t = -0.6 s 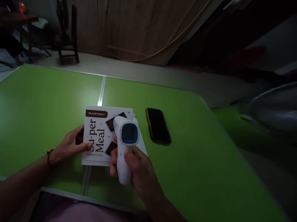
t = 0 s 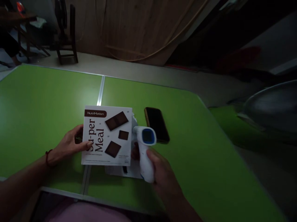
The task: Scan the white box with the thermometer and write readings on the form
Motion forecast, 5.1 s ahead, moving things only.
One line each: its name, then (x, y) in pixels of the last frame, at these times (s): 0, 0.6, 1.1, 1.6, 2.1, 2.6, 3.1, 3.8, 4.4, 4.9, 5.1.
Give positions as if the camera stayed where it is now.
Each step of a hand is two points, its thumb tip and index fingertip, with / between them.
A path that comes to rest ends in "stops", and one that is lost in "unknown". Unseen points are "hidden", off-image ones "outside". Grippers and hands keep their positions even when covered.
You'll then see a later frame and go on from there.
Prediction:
white Super Meal box: (107, 136) (86, 112) (82, 104) stops
white and blue infrared thermometer: (146, 150) (140, 141) (141, 136) stops
black pen: (125, 170) (125, 170) (124, 139) (149, 153) (148, 165) (146, 162) (143, 159) stops
left hand: (94, 144)/(93, 130) (79, 130)/(72, 117) (77, 119)/(74, 115) (103, 157)/(109, 147) (108, 179)/(116, 159) (106, 179)/(113, 157) stops
right hand: (144, 147)/(134, 148) (135, 145)/(142, 136) (125, 145)/(119, 138) (142, 148)/(137, 145) (126, 150)/(126, 150) (124, 147)/(125, 150) stops

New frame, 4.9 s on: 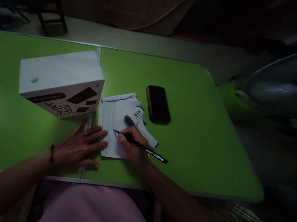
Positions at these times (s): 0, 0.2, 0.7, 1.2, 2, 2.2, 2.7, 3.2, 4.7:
white Super Meal box: (63, 86) (63, 86) (63, 86) (63, 86) (63, 86) (63, 86) (68, 91) (101, 125) (101, 126)
white and blue infrared thermometer: (140, 125) (140, 125) (140, 125) (140, 125) (140, 125) (140, 125) (140, 125) (140, 125) (128, 143)
black pen: (141, 146) (140, 147) (142, 146) (143, 146) (135, 151) (121, 142) (123, 143) (123, 160) (123, 160)
right hand: (120, 134)/(121, 137) (120, 134)/(121, 137) (122, 134)/(122, 136) (122, 133)/(122, 137) (124, 134)/(118, 133) (126, 133)/(116, 128) (121, 136)/(117, 131) (131, 132)/(131, 126) (122, 140)/(116, 149)

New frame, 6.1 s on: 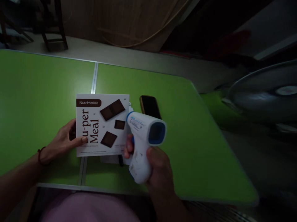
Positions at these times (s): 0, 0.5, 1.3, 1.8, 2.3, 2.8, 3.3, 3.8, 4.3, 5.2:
white Super Meal box: (102, 125) (80, 105) (70, 89) stops
white and blue infrared thermometer: (143, 143) (138, 132) stops
black pen: (121, 160) (121, 160) (120, 141) (145, 145) (139, 149) (136, 148) (136, 149) (137, 148) (137, 149) (140, 147)
left hand: (90, 138)/(87, 126) (72, 119)/(69, 113) unknown
right hand: (145, 144)/(129, 139) (132, 134)/(136, 132) (117, 138)/(114, 134) (131, 137)/(128, 134) (117, 139)/(117, 141) (115, 138)/(115, 142) (115, 139)/(116, 143) (116, 138)/(117, 141) (117, 138)/(118, 142) (120, 137)/(120, 140)

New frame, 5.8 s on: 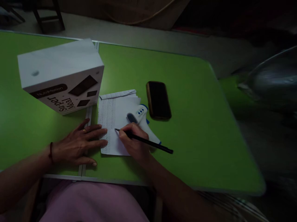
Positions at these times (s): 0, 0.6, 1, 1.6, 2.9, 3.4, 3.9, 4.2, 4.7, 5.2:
white Super Meal box: (63, 78) (63, 78) (63, 78) hidden (97, 120) stops
white and blue infrared thermometer: (143, 123) (143, 123) (143, 123) (143, 123) (141, 119) (157, 119) (120, 134) (119, 135) (119, 136) (116, 138)
black pen: (144, 141) (148, 140) (127, 140) (121, 136) (117, 156) stops
right hand: (122, 130)/(122, 134) (123, 130)/(124, 133) (127, 128)/(115, 123) (112, 160)/(113, 145) (136, 123)/(144, 115) (142, 127)/(138, 122) (121, 127)/(113, 136) (116, 126)/(112, 139) (116, 128)/(113, 139) (111, 132)/(110, 141)

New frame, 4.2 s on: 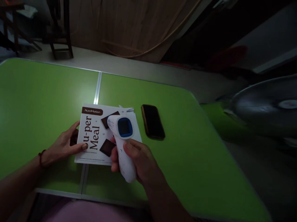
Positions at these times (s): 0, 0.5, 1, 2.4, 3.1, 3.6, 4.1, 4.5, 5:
white Super Meal box: (102, 135) (101, 135) (101, 135) (102, 135) (102, 134) (78, 104) (79, 99) stops
white and blue infrared thermometer: (123, 145) (123, 145) (120, 147) (141, 145) (139, 136) stops
black pen: (119, 170) (119, 170) (119, 170) (119, 170) (119, 170) (122, 152) (144, 152) (140, 155) (136, 154)
left hand: (89, 146)/(89, 124) (89, 146)/(91, 126) (89, 147)/(90, 133) (88, 146)/(89, 128) (86, 143)/(88, 131) (74, 126)/(66, 113) unknown
right hand: (120, 140)/(114, 152) (119, 141)/(115, 152) (115, 144)/(113, 153) (135, 139)/(130, 139) (132, 138)/(138, 132) (120, 147)/(116, 137) (129, 142)/(124, 138) (117, 144)/(118, 143) (116, 143)/(116, 146)

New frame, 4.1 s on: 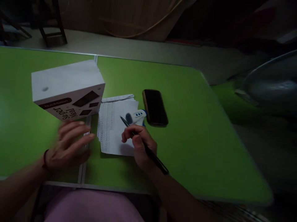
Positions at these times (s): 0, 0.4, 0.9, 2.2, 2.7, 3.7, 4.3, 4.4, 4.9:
black pen: (144, 145) (140, 147) (136, 146) (137, 145) (137, 146) (139, 145) (132, 147) (128, 143) (123, 136)
right hand: (129, 134)/(123, 130) (116, 136)/(118, 135) (116, 135)/(116, 137) (117, 135)/(118, 138) (118, 134)/(119, 138) (119, 134)/(120, 137) (127, 133)/(117, 129) (129, 132)/(118, 127) (112, 147)/(113, 137)

